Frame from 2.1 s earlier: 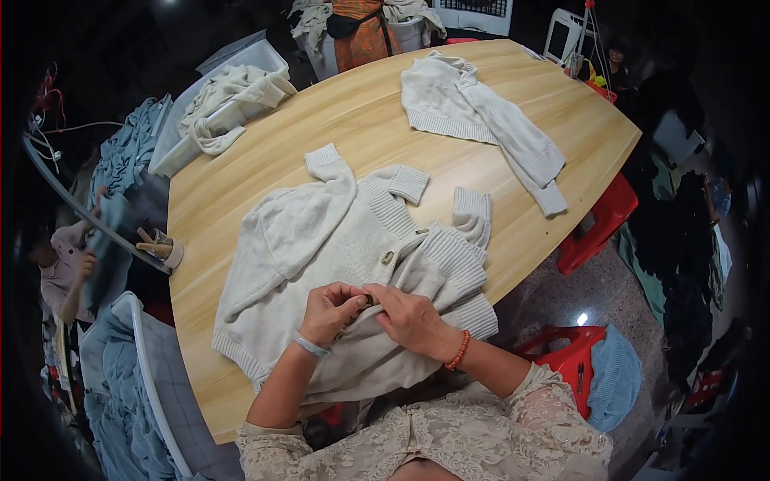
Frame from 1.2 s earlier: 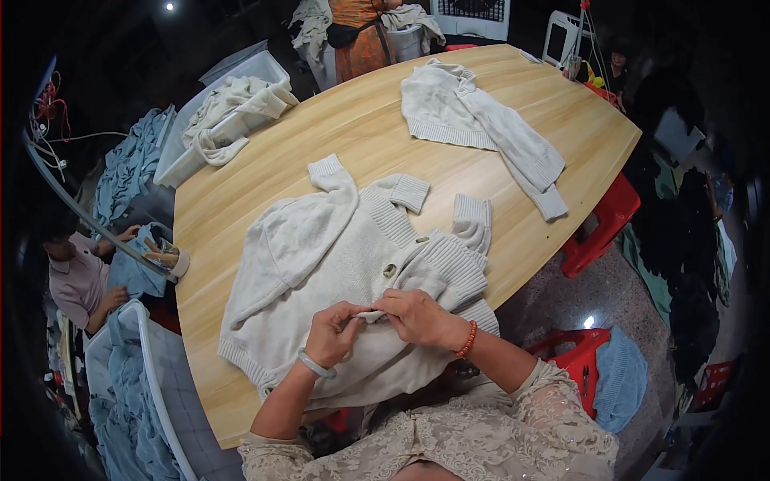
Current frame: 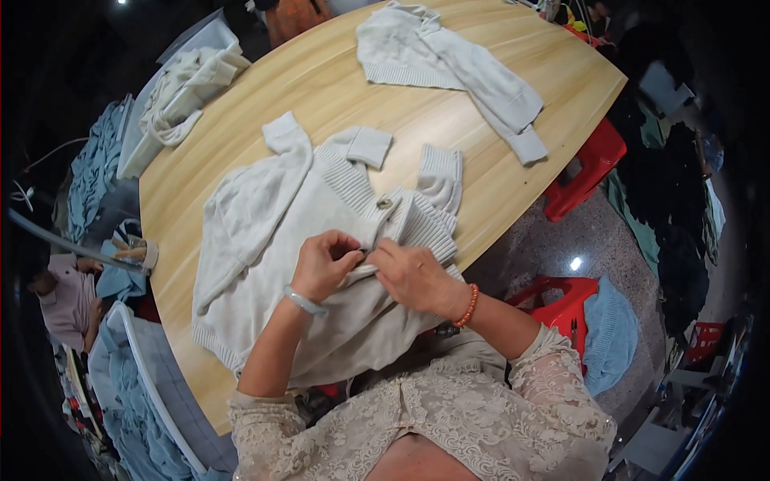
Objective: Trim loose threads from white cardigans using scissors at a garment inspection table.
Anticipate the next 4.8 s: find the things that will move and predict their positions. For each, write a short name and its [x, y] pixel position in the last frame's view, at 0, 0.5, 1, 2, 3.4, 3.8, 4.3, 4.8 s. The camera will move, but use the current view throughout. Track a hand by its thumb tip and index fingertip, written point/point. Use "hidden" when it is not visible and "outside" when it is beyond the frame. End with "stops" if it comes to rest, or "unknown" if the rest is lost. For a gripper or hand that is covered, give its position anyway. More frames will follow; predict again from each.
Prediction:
white buttoned knit cardigan: [322, 253] [318, 249] [317, 245] [323, 263] [309, 266] [309, 273] [287, 282] [300, 263]
left hand: [360, 254]/[357, 247] [359, 263]/[360, 248] [343, 266]/[351, 251] [377, 236]/[376, 223] [382, 252]/[388, 241] [375, 242]/[377, 242] [275, 309]/[251, 276] [415, 242]/[403, 177]
right hand: [381, 270]/[379, 262] [369, 272]/[368, 246] [379, 258]/[364, 246] [411, 259]/[405, 250] [417, 249]/[400, 243] [393, 238]/[391, 218] [437, 156]/[422, 136] [397, 210]/[373, 175]

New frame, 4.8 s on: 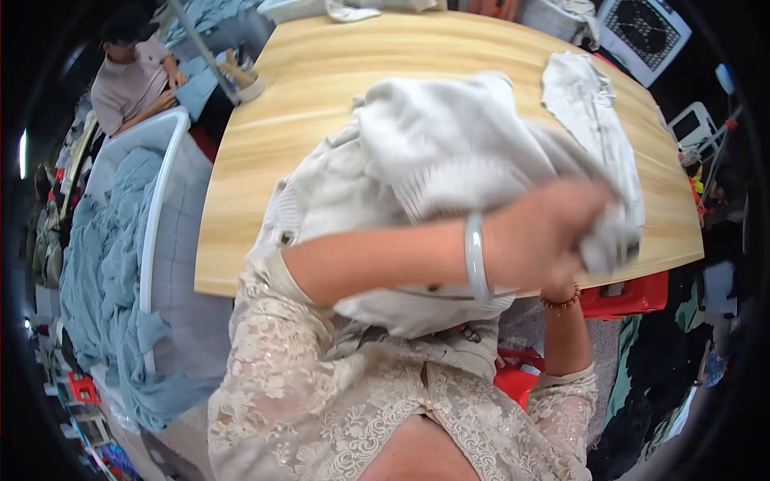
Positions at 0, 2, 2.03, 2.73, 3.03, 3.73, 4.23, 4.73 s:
white buttoned knit cardigan: [433, 198] [399, 223] [397, 224] [439, 212] [440, 216] [440, 220] [419, 212] [430, 212]
left hand: [571, 250]/[604, 207] [314, 264]/[318, 228] [314, 268]/[317, 230] [281, 146]/[311, 127] [288, 173]/[309, 153] [290, 228]/[290, 215] [320, 230]/[316, 222] [335, 246]/[331, 237]
right hand: [521, 216]/[517, 178] [484, 277]/[481, 248] [485, 273]/[479, 248] [573, 219]/[576, 206] [554, 223]/[557, 204] [564, 258]/[565, 236] [492, 280]/[479, 234] [377, 422]/[346, 378]

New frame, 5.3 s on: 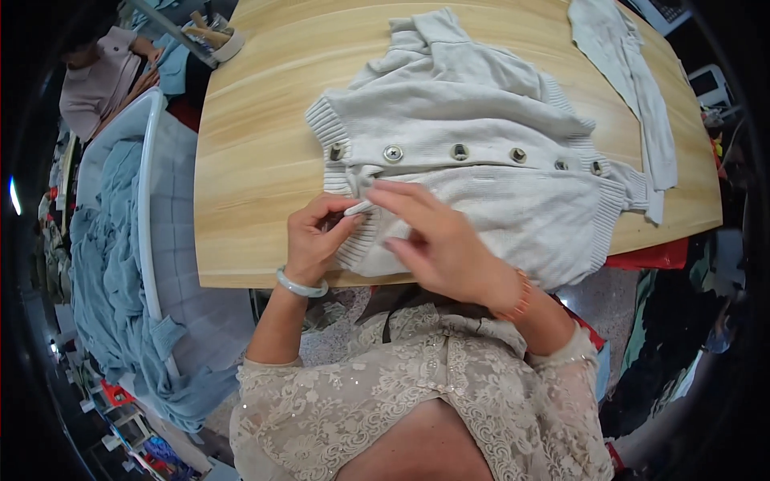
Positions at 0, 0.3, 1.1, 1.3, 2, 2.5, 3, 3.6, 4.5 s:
white buttoned knit cardigan: [469, 162] [480, 160] [495, 163] [504, 167] [492, 167] [491, 167] [488, 162] [495, 171] [469, 150]
left hand: [357, 218]/[356, 203] [341, 218]/[342, 212] [350, 182]/[343, 177] [353, 191]/[353, 191] [340, 220]/[352, 204] [347, 206]/[354, 201] [371, 185]/[384, 174] [395, 176]/[394, 176] [403, 200]/[407, 191]
right hand: [397, 240]/[375, 195] [366, 220]/[367, 209] [358, 228]/[358, 211] [366, 216]/[365, 190] [362, 227]/[365, 204] [388, 220]/[376, 203] [412, 217]/[411, 209] [413, 204]/[413, 189] [442, 203]/[426, 187]

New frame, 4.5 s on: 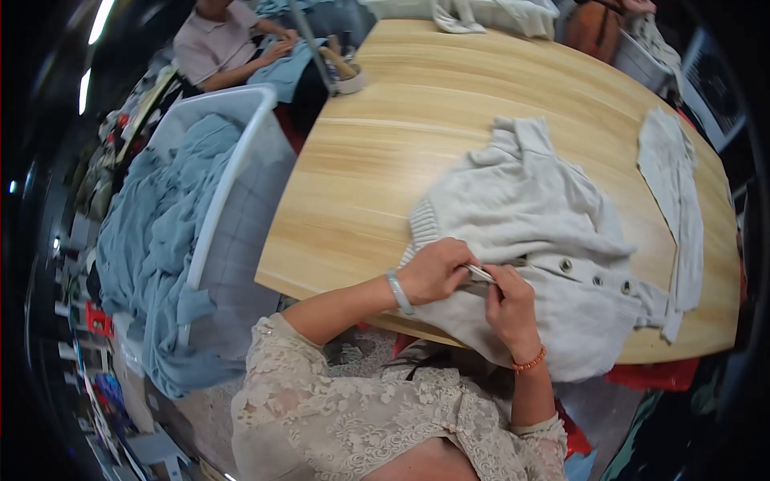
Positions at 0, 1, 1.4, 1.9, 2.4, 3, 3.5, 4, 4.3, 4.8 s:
white buttoned knit cardigan: [529, 247] [533, 266] [544, 273] [544, 272] [543, 269] [545, 269] [544, 274] [532, 281] [531, 276] [539, 279]
left hand: [465, 274]/[471, 267] [498, 273]/[511, 264] [502, 265]/[499, 259] [505, 263]/[502, 263] [502, 266]/[500, 265] [486, 270]/[495, 267] [488, 267]/[493, 267] [472, 262]/[468, 252] [521, 280]/[530, 271] [534, 287]/[531, 284]
right hand: [495, 285]/[486, 268] [503, 305]/[506, 295] [498, 298]/[504, 288] [496, 294]/[517, 266] [494, 291]/[514, 271] [503, 288]/[506, 272] [503, 289]/[504, 279] [533, 309]/[538, 303] [529, 313]/[534, 305] [529, 311]/[541, 297]

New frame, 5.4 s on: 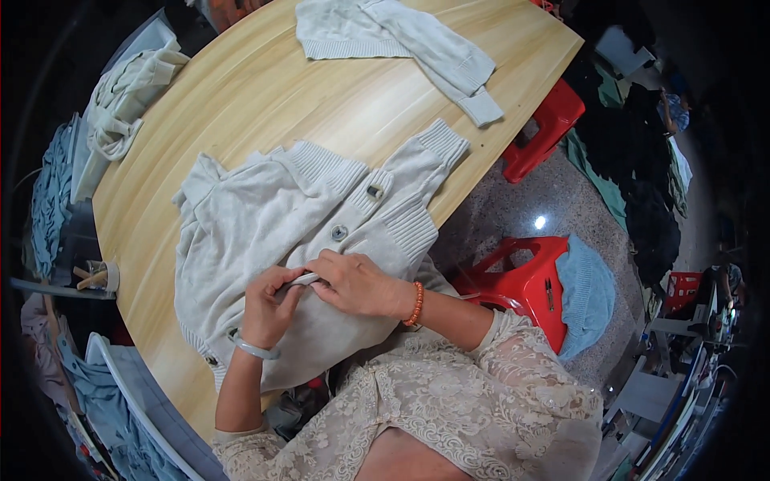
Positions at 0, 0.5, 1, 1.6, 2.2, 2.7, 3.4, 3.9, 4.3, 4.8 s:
white buttoned knit cardigan: [298, 253] [297, 251] [296, 254] [297, 257] [295, 262] [296, 259] [290, 263] stops
left hand: [297, 291]/[300, 273] [289, 288]/[296, 278] [287, 290]/[293, 283] [287, 293]/[279, 290] [328, 255]/[326, 244] [331, 246]/[331, 246] [320, 269]/[328, 261] [316, 270]/[314, 264] [346, 239]/[347, 224] [368, 227]/[364, 227]
right hand: [318, 288]/[308, 269] [323, 279]/[304, 272] [320, 286]/[307, 281] [325, 281]/[324, 273] [357, 270]/[354, 257] [347, 269]/[341, 242] [357, 262]/[342, 251] [362, 264]/[359, 256] [393, 243]/[389, 231] [386, 245]/[380, 231]

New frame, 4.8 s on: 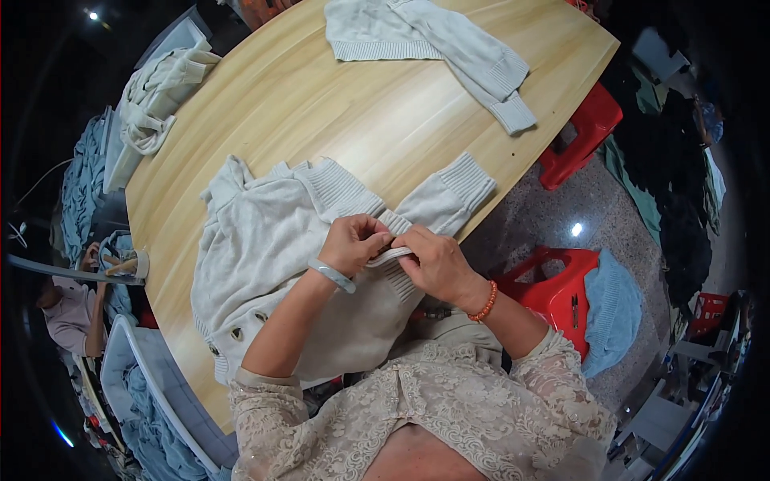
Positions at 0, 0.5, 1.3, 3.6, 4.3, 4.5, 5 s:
white buttoned knit cardigan: [307, 271] [305, 271] [308, 279] [144, 65] [155, 88] stops
white knit cardigan: [427, 38] [427, 38] [427, 38] [427, 38] [348, 138] [340, 166] [337, 176]
left hand: [388, 236]/[385, 236] [393, 254]/[399, 235] [377, 252]/[386, 245] [126, 108]/[114, 99] [346, 128]/[327, 106] [306, 148]/[289, 156] [262, 191]/[268, 171]
right hand: [404, 257]/[399, 243] [414, 251]/[403, 230] [409, 256]/[393, 251] [449, 107]/[461, 75] [377, 271]/[368, 249] [400, 284]/[395, 262] [450, 184]/[443, 176]

